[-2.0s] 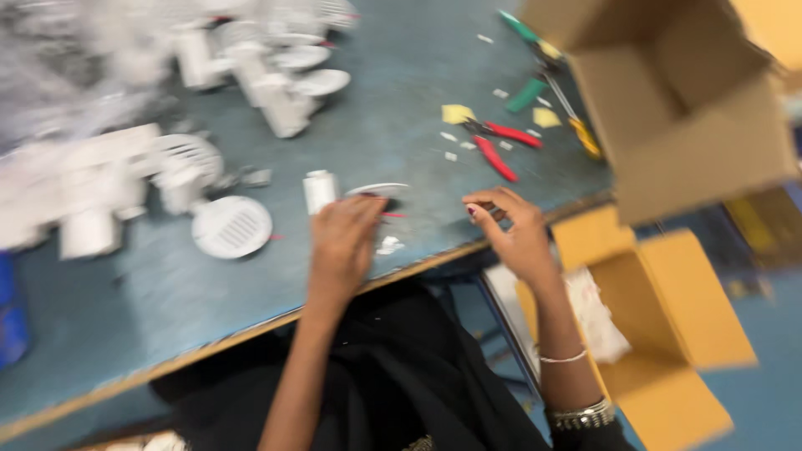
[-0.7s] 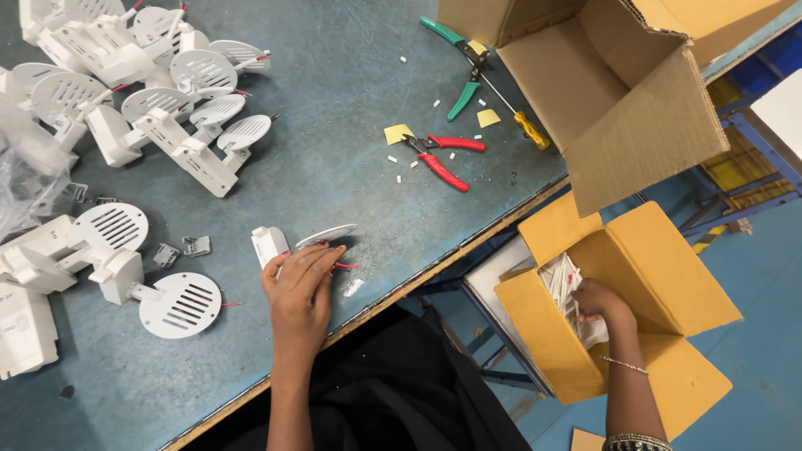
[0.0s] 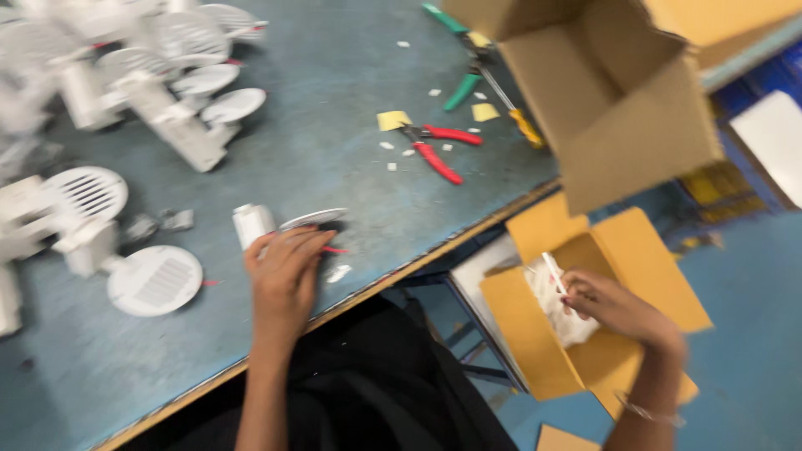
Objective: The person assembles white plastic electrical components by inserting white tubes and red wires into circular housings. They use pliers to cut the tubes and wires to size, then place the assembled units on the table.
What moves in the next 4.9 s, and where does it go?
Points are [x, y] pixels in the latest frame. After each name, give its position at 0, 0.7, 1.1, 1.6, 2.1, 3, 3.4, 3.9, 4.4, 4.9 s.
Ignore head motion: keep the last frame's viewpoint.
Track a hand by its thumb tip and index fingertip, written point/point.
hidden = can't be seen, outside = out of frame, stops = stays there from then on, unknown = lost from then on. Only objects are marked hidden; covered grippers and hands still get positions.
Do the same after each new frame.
thin white tube: [556, 278] [396, 223] [415, 335] [417, 233] [416, 224] [413, 232] [418, 234] [413, 244] [398, 239] [362, 217]
left hand: [319, 253]/[328, 233] [326, 258]/[329, 238] [329, 259]/[329, 241] [331, 261]/[332, 243] [336, 263]/[334, 244] [336, 262]/[334, 246] [336, 263]/[334, 245] [338, 263]/[334, 244] [317, 262]/[309, 235] [302, 256]/[288, 228]
right hand: [569, 301]/[566, 295] [395, 246]/[395, 235] [431, 342]/[421, 345] [399, 257]/[395, 243] [383, 240]/[385, 232] [383, 237]/[390, 242] [374, 236]/[384, 241] [375, 253]/[370, 241] [362, 245]/[361, 237] [330, 232]/[325, 225]

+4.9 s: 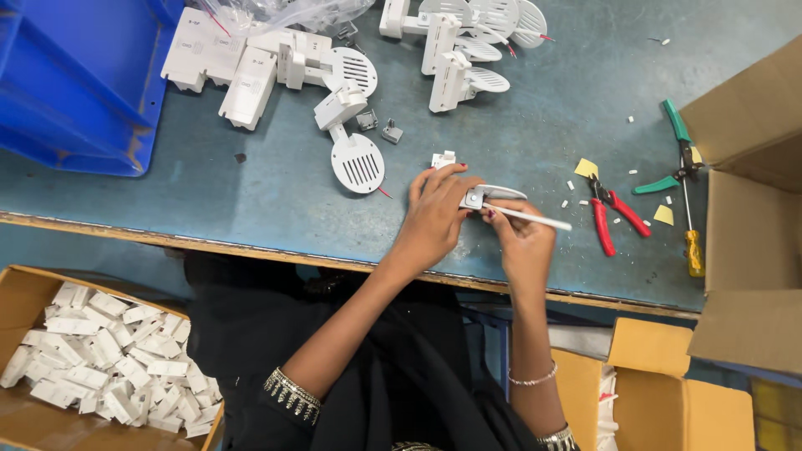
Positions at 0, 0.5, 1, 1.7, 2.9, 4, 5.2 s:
white housing with round slotted plate: [472, 193] [470, 194] [462, 199] [463, 195] [461, 192] [517, 24] [512, 61]
white housing with round slotted plate: [348, 145] [348, 145] [348, 145] [348, 145] [348, 145] [348, 145] [445, 205]
thin white tube: [528, 217] [534, 205] [509, 209] [501, 207] [493, 201] [536, 72] hidden
left hand: [465, 212]/[479, 184] [467, 215]/[466, 182] [459, 216]/[458, 186] [463, 214]/[460, 182] [462, 214]/[451, 184] [526, 44]/[555, 16] [462, 188]/[475, 181]
right hand: [493, 210]/[492, 203] [494, 210]/[494, 198] [482, 217]/[489, 200] [498, 209]/[495, 195] [498, 211]/[503, 191] [538, 205]/[506, 215] [510, 231]/[510, 211]

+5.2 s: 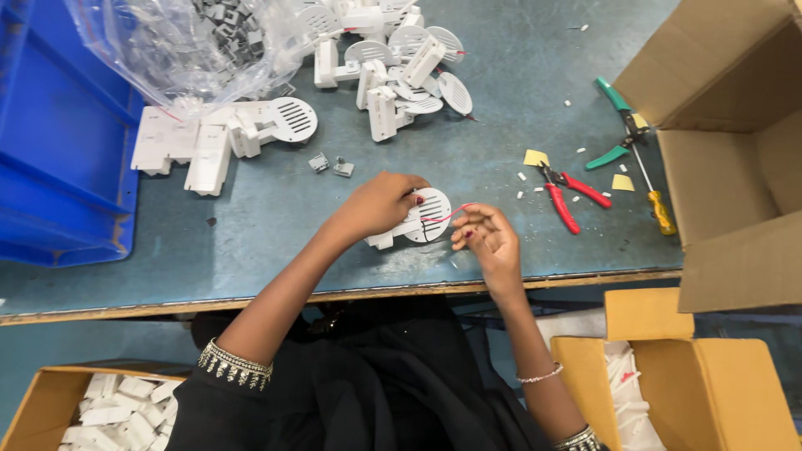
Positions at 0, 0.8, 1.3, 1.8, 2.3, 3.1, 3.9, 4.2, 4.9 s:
white housing with round slotted plate: [414, 219] [394, 208] [399, 207] [399, 219] [404, 216] [414, 219] [380, 218] [377, 219] [382, 225]
thin white tube: hidden hidden hidden hidden hidden [672, 350] [635, 290] [536, 222] [528, 223]
left hand: [416, 200]/[429, 190] [441, 223]/[454, 208] [440, 221]/[444, 216] [428, 215]/[437, 212] [441, 196]/[451, 193] [453, 196]/[467, 196] [459, 212]/[465, 214] [459, 223]/[466, 219] [458, 227]/[472, 224]
right hand: [469, 230]/[467, 211] [471, 221]/[470, 213] [475, 229]/[473, 221] [703, 357]/[699, 349] [608, 357]/[621, 380] [701, 352]/[693, 347] [667, 292]/[667, 275] [534, 225]/[554, 194] [510, 223]/[508, 220]

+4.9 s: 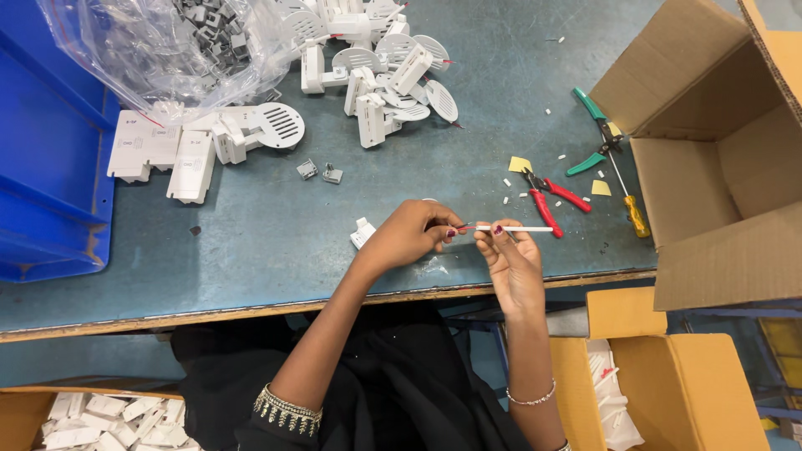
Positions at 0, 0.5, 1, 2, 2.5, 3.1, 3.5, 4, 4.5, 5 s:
white housing with round slotted plate: [371, 233] [371, 234] [371, 238] [387, 231] [394, 225] [387, 225] [386, 231] [378, 233] stops
thin white tube: [515, 228] [518, 225] [508, 218] [468, 227] [439, 211] [424, 219] [424, 220] [410, 225] [402, 219] [400, 227]
left hand: [449, 233]/[461, 230] [453, 239]/[461, 234] [453, 239]/[460, 234] [413, 185]/[418, 184] [402, 198]/[424, 201] [374, 203]/[407, 204] [370, 208]/[406, 208] [356, 211]/[397, 208] [352, 214]/[393, 212] [348, 217]/[391, 216]
right hand: [498, 228]/[496, 225] [496, 223]/[496, 224] [483, 225]/[482, 225] [445, 236]/[440, 233] [413, 224]/[407, 224] [393, 230]/[395, 222] [400, 235]/[395, 231] [394, 241]/[391, 229] [374, 235]/[382, 231] [389, 229]/[385, 229]

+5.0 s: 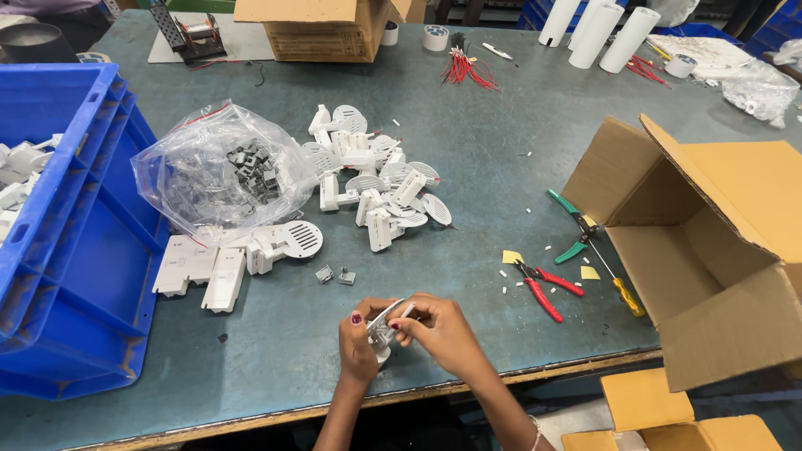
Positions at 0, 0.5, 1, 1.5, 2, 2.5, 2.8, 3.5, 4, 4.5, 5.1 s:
right hand: [393, 321]/[389, 321] [387, 325]/[385, 318] [392, 328]/[389, 329] [390, 334]/[384, 325] [384, 329]/[388, 325] [392, 324]/[390, 322] [392, 325]/[392, 318] [394, 336]/[390, 329] [403, 338]/[393, 319] [385, 329]/[390, 322] [398, 332]/[392, 323]

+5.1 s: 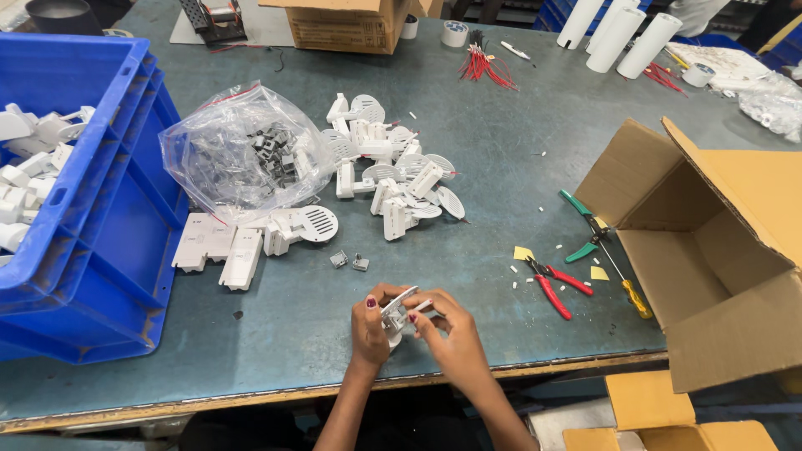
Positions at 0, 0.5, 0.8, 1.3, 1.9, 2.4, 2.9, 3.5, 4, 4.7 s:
white housing with round slotted plate: [393, 316] [385, 319] [373, 333] [384, 315] [395, 314] stops
thin white tube: [419, 308] [406, 290] [398, 292] [410, 268] [423, 272] [420, 270] [420, 269] [419, 263] [426, 266] [416, 268]
left hand: [372, 297]/[408, 294] [383, 329]/[387, 306] [370, 369]/[374, 348] [383, 417]/[390, 410] [364, 386]/[361, 396] [386, 408]/[383, 410] [375, 408]/[369, 404] [359, 402]/[352, 393] [348, 371]/[337, 362] [341, 377]/[332, 371]
right hand: [414, 317]/[407, 308] [401, 317]/[396, 311] [391, 328]/[392, 318] [397, 307]/[400, 296] [411, 306]/[416, 294] [407, 307]/[411, 297] [407, 305]/[412, 295] [411, 297]/[413, 285] [416, 303]/[416, 290] [411, 305]/[412, 293]

